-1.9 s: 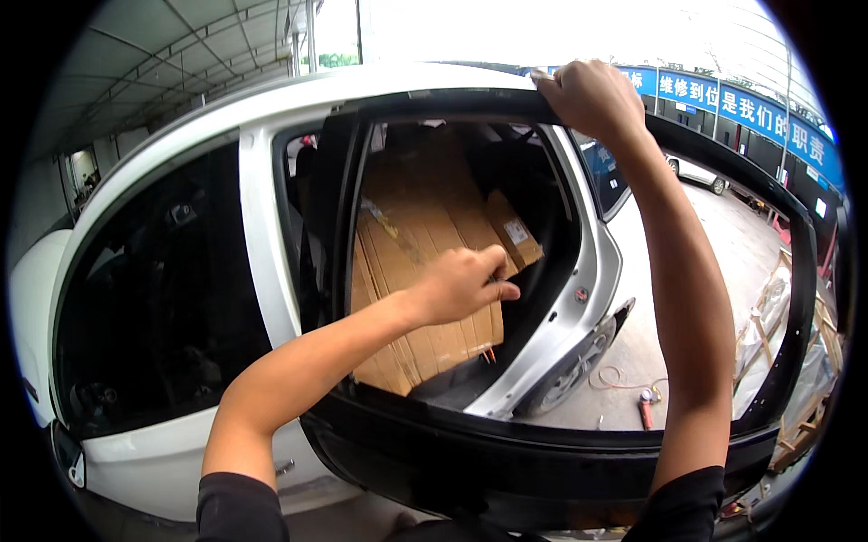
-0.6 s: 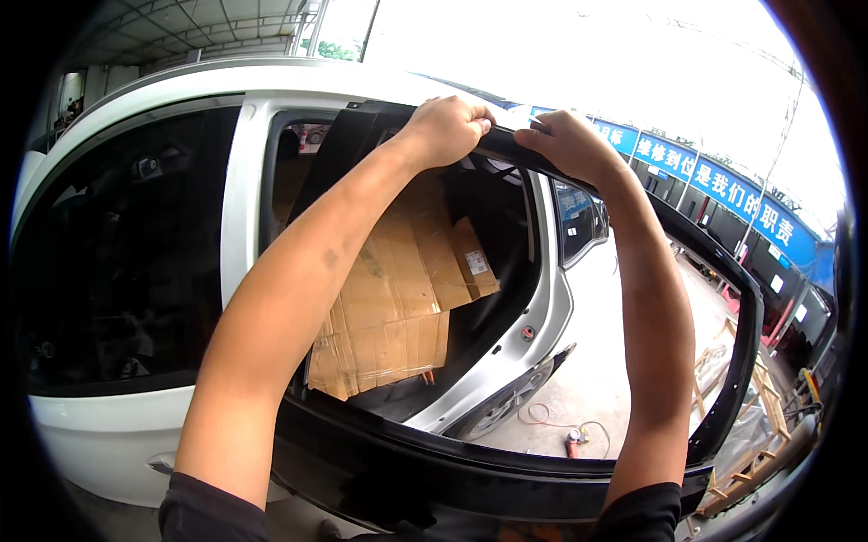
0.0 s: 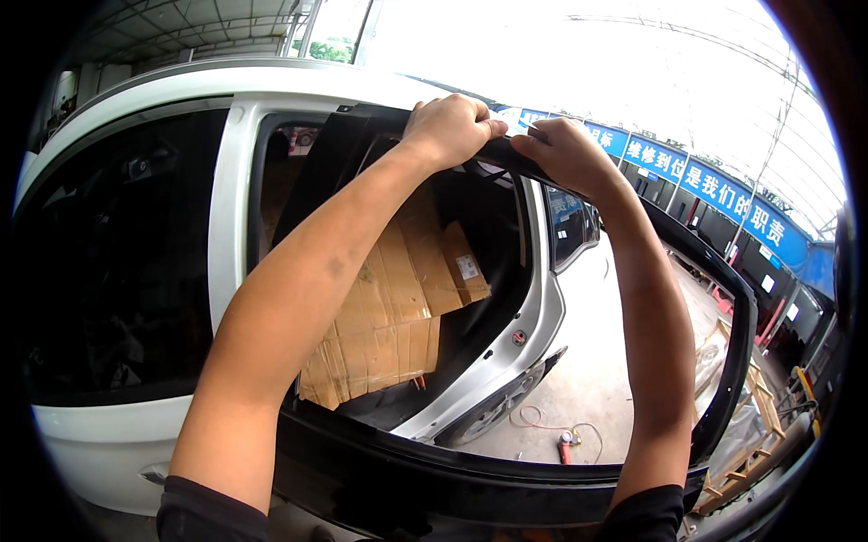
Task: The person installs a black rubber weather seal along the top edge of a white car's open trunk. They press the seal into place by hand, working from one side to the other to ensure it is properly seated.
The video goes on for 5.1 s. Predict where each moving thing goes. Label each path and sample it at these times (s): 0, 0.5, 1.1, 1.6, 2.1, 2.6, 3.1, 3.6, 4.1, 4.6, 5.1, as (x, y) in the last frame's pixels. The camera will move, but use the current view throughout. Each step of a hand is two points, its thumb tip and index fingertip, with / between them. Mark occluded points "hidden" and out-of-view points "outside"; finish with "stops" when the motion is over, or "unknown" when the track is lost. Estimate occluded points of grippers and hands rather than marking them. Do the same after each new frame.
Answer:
black car door: (472, 488) (472, 487) (476, 484) (478, 487) (471, 484) (469, 480) (467, 480) (471, 476) (481, 476) (490, 483) (503, 484)
small metal tool: (530, 127) (535, 122) (533, 126) (530, 125) hidden hidden hidden (558, 145) (585, 151) (572, 144) (574, 143)
left hand: (506, 124)/(484, 137) (512, 133)/(481, 141) (502, 124)/(480, 133) (479, 122)/(482, 126) (450, 127)/(479, 113) (450, 128)/(473, 109) (446, 128)/(470, 108) (475, 128)/(478, 122) (496, 133)/(484, 133) (483, 127)/(475, 131) (479, 127)/(474, 130)
right hand: (512, 139)/(534, 152) (524, 131)/(537, 145) (511, 141)/(533, 153) (513, 135)/(530, 145) (500, 137)/(503, 140) (495, 132)/(509, 143) (490, 131)/(506, 143) (542, 139)/(552, 147) (570, 146)/(586, 173) (569, 142)/(582, 163) (573, 150)/(582, 163)

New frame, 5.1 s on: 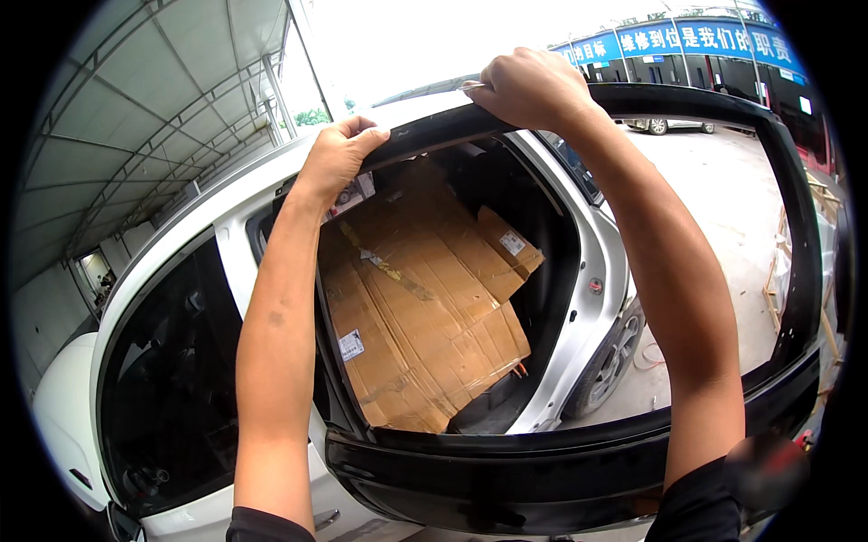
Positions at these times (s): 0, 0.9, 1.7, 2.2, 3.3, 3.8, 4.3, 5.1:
black car door: (563, 467) (560, 469) (560, 467) (563, 466) (562, 464) (563, 462) (562, 465) (533, 469)
left hand: (383, 134)/(384, 138) (379, 134)/(381, 137) (383, 134)/(382, 136) (385, 133)/(382, 136) (380, 134)/(379, 136) (381, 135)/(380, 137) (370, 139)/(379, 139) (348, 153)/(349, 152)

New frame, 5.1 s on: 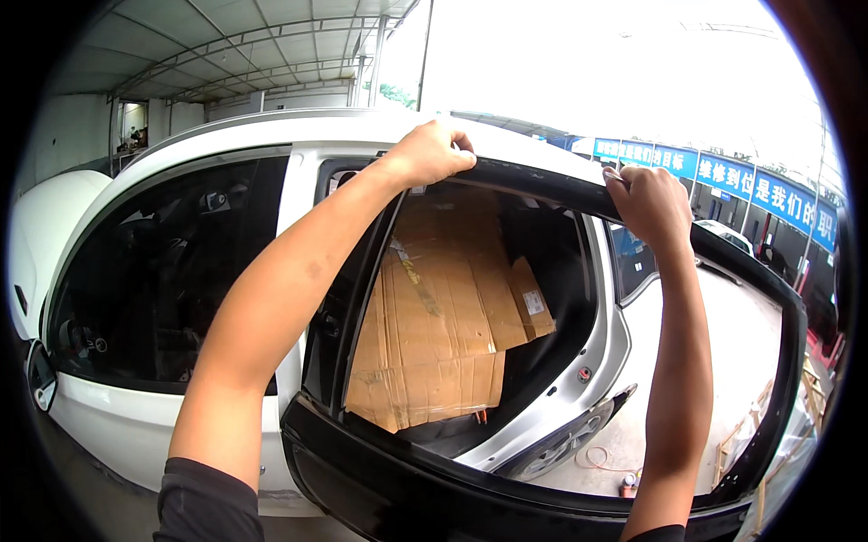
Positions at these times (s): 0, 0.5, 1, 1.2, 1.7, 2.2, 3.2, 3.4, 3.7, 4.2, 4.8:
black car door: (495, 508) (497, 508) (494, 499) (486, 493) (473, 488) (465, 484) (456, 488) (456, 487) (457, 486) (470, 498) (436, 500)
small metal tool: (613, 168) (617, 171) (614, 173) (617, 171) (618, 174) (622, 174) (627, 177) (627, 177) (628, 178) (622, 176) hidden
left hand: (469, 159)/(467, 157) (466, 158)/(469, 159) (463, 160)/(462, 157) (468, 157)/(464, 157) (462, 151)/(464, 153) (471, 153)/(464, 158) (480, 146)/(470, 157) (474, 154)/(473, 159) (480, 150)/(473, 153) (445, 185)/(422, 215) outside

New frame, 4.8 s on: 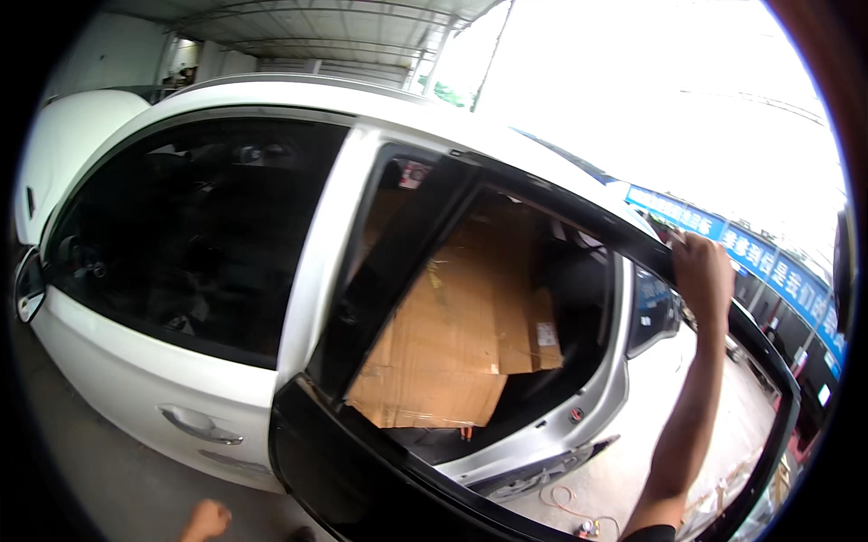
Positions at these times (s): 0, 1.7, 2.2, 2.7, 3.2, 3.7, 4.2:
black car door: (420, 512) (422, 493) (424, 490) (424, 493) (418, 492) stops
left hand: (224, 516)/(218, 517) (522, 196)/(525, 176) (519, 193)/(526, 174) stops
right hand: (680, 237)/(686, 258) (549, 187)/(562, 217) (551, 189)/(565, 216) (542, 168)/(566, 216) (549, 182)/(553, 206) stops

